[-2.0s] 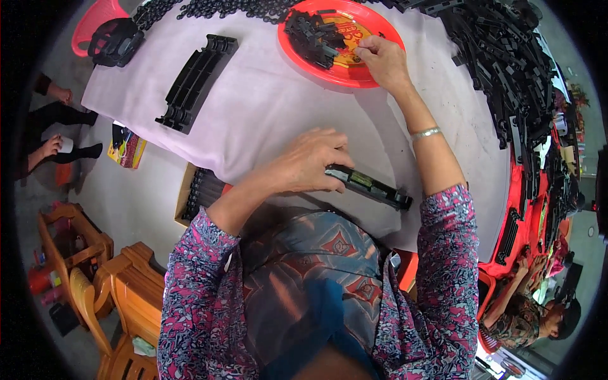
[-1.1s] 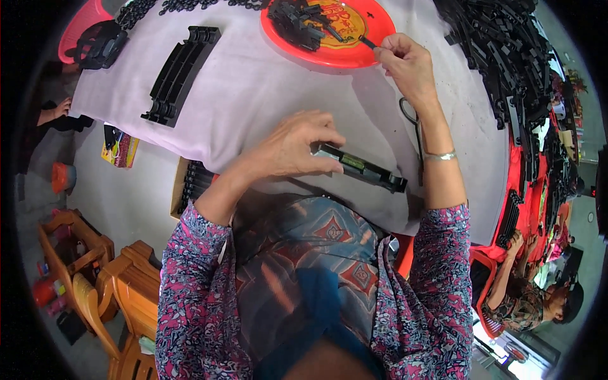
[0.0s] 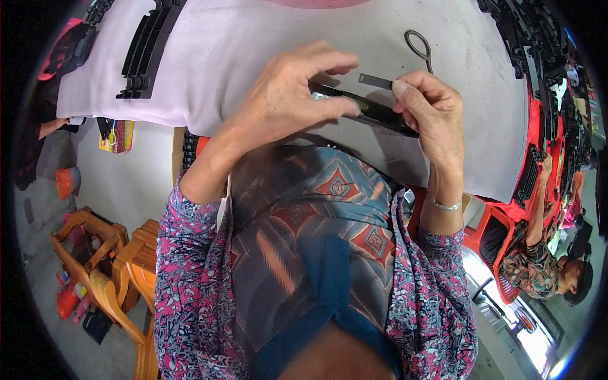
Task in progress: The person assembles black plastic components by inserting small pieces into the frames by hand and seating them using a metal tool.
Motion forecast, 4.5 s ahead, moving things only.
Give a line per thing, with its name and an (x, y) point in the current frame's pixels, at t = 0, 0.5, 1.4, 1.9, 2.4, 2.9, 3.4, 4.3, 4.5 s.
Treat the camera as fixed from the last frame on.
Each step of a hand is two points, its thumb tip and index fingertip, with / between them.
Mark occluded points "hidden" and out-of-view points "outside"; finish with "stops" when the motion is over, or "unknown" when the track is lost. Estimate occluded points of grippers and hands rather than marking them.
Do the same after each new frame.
long black plastic frame: (344, 99) (344, 107) (343, 107) (342, 108) (352, 107) (355, 105) (356, 105) (353, 101) (352, 101)
small flat dark strip: (377, 82) (372, 104) (363, 103) (362, 104) (364, 105) (364, 104) (366, 102) (356, 104) (355, 104)
left hand: (351, 106)/(353, 76) (345, 120)/(348, 95) (333, 119)/(345, 91) (333, 119)/(344, 92) (327, 120)/(344, 102) (323, 116)/(350, 105) (326, 116)/(351, 105) (329, 119)/(347, 106) (330, 121)/(346, 107)
right hand: (393, 85)/(390, 96) (388, 110)/(391, 123) (380, 101)/(387, 117) (378, 102)/(387, 121) (382, 103)/(387, 115) (382, 99)/(388, 109) (381, 96)/(383, 104) (361, 118)/(359, 105) (360, 119)/(358, 106)

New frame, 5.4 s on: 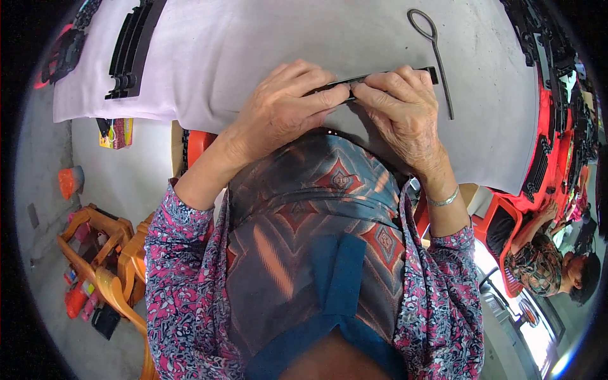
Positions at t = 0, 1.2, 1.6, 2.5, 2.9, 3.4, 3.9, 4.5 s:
small flat dark strip: (351, 90) hidden hidden (371, 89) (366, 88) (370, 80) (376, 88) (372, 80)
left hand: (325, 107)/(345, 92) (326, 107)/(338, 94) (325, 106)/(334, 96) (325, 118)/(344, 108) (328, 117)/(338, 103) (327, 107)/(337, 98) (325, 105)/(328, 99) (341, 111)/(337, 88)
right hand: (361, 105)/(357, 91) (396, 87)/(398, 76) (417, 85)/(418, 77) (388, 81)/(394, 76) (382, 82)/(391, 75) (385, 74)/(391, 70) (393, 76)/(394, 72) (389, 68)/(389, 65)

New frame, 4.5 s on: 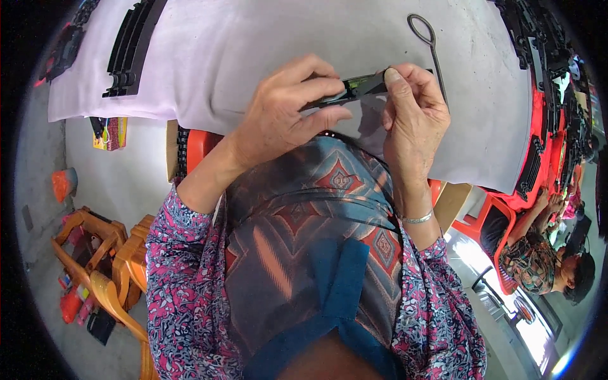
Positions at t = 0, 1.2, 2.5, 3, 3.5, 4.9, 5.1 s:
small flat dark strip: (373, 84) (374, 84) (365, 83) (364, 80) (363, 81) (353, 86) (357, 93)
left hand: (342, 113)/(339, 91) (339, 104)/(349, 73) (329, 106)/(347, 90) (327, 107)/(350, 86) (328, 107)/(349, 87) (331, 108)/(343, 93) (314, 111)/(327, 96)
right hand: (391, 73)/(390, 69) (391, 77)/(390, 84) (380, 75)/(386, 81) (381, 72)/(384, 77) (382, 77)/(385, 78) (361, 79)/(359, 71) (402, 72)/(404, 74)

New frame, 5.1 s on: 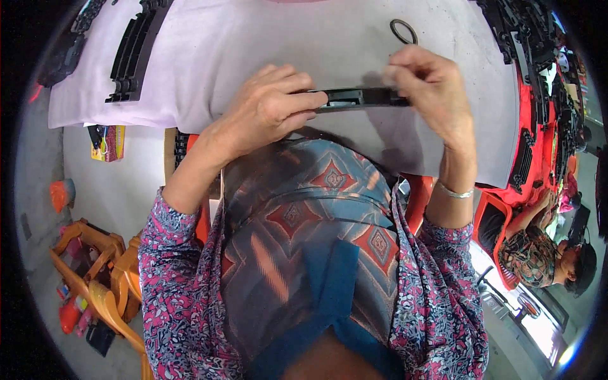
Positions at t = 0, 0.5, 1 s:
small flat dark strip: (346, 95) (362, 102) (363, 101)
metal rod tool with loop handle: (414, 43) (418, 60) (412, 55)
left hand: (305, 114)/(317, 99) (328, 113)/(340, 105) (331, 113)/(345, 101)
right hand: (386, 72)/(389, 74) (411, 57)/(420, 59) (410, 59)/(414, 51)

